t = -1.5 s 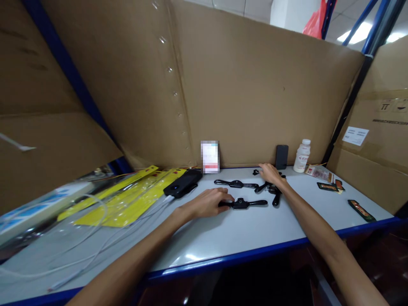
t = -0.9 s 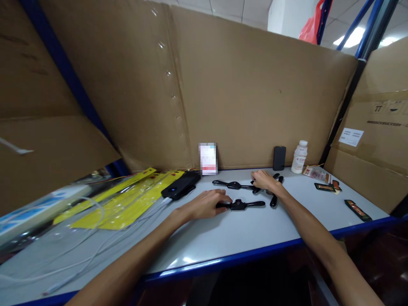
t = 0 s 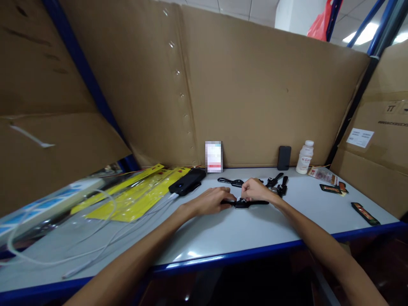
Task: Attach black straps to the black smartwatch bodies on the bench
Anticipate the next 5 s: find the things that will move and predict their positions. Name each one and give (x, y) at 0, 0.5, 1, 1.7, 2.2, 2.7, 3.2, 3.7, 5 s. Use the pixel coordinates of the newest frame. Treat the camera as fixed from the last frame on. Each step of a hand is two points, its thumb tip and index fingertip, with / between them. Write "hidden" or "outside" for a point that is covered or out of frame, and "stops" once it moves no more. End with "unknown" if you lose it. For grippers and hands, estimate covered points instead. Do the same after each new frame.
right hand: (245, 198)/(244, 200) (246, 197)/(240, 201) (244, 199)/(239, 200) (241, 198)/(240, 200) (240, 201)/(242, 198) (240, 193)/(245, 198) (240, 199)/(245, 201) (239, 195)/(245, 200) (240, 189)/(246, 198)

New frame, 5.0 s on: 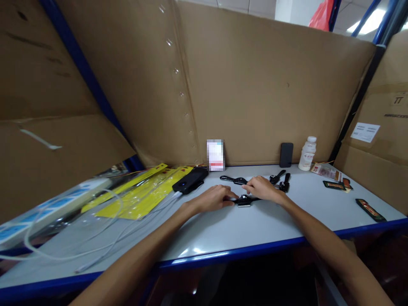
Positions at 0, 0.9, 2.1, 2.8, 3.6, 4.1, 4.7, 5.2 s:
black two-handled tool body (watch-like): (244, 201) (244, 201) (243, 201) (244, 200) (262, 169) (258, 173) stops
left hand: (232, 203)/(239, 201) (231, 203)/(238, 202) (231, 203)/(238, 202) (232, 203)/(240, 202) (230, 179)/(234, 174) (230, 187)/(236, 182) (232, 190)/(237, 188) (231, 189)/(237, 184)
right hand: (242, 187)/(248, 195) (238, 193)/(246, 200) (241, 195)/(245, 197) (258, 200)/(255, 196) (273, 173)/(271, 172) (272, 172)/(268, 171) (270, 180)/(266, 178) (267, 183)/(263, 184)

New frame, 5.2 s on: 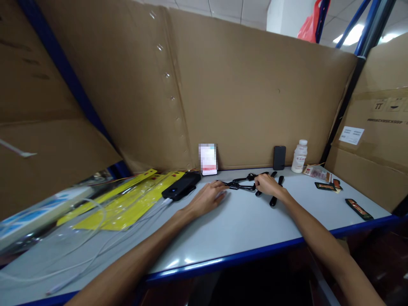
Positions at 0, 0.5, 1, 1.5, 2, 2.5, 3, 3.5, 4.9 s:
black two-handled tool body (watch-like): (233, 185) (229, 190) (230, 192) (231, 195) (236, 205) (241, 206) stops
silver slotted metal plate: hidden hidden hidden (268, 188) (258, 189) (243, 200) (241, 204) stops
left hand: (224, 193)/(230, 188) (220, 193)/(226, 189) (217, 196)/(225, 194) (217, 198)/(224, 197) (219, 205)/(229, 206) (227, 206)/(235, 207) (227, 206)/(235, 207) (226, 205)/(235, 207) (224, 209)/(233, 206)
right hand: (261, 186)/(257, 187) (265, 179)/(261, 178) (273, 197)/(272, 191) (271, 195)/(272, 190) (256, 185)/(257, 184) (243, 197)/(244, 199) (242, 199)/(245, 196) (241, 196)/(236, 197) (258, 175)/(255, 177)

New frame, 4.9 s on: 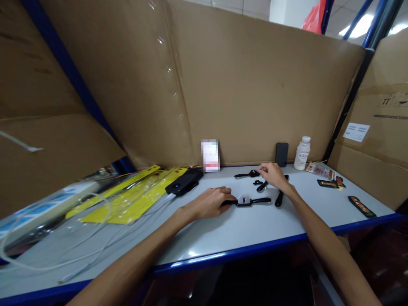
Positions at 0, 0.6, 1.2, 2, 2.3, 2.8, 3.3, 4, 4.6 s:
small black cap plate: (258, 183) (257, 182) (242, 198) (243, 199) (243, 199) (243, 200) (242, 200) (242, 199) hidden
right hand: (260, 172)/(257, 174) (260, 184)/(253, 180) (244, 195)/(242, 194) (270, 192)/(271, 189) (271, 190)/(271, 189) (249, 197)/(248, 200) (248, 199)/(250, 201) (248, 197)/(248, 199) (243, 200)/(238, 194)

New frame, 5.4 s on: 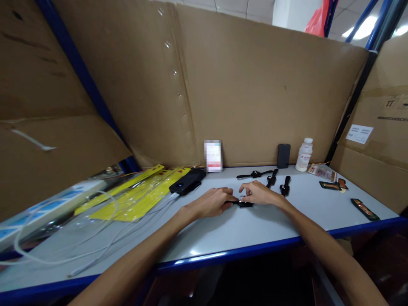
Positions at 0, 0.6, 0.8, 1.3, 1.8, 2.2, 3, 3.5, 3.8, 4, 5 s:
right hand: (242, 201)/(239, 195) (245, 194)/(245, 196) (244, 197)/(244, 198) (244, 199)/(244, 200) (244, 196)/(243, 196) (244, 193)/(249, 198) (242, 193)/(249, 199) (242, 195)/(246, 201) (243, 193)/(251, 200) (241, 195)/(247, 201) (243, 189)/(249, 196)

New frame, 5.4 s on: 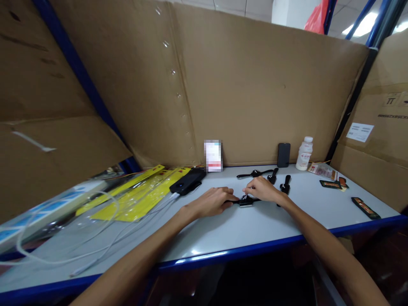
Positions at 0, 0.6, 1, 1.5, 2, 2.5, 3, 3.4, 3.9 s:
right hand: (244, 190)/(249, 197) (259, 201)/(248, 195) (256, 205)/(248, 200) (256, 206)/(246, 199) (256, 206)/(251, 200) (256, 206)/(252, 200) (256, 206)/(249, 200) (256, 206)/(249, 199) (252, 197)/(242, 195)

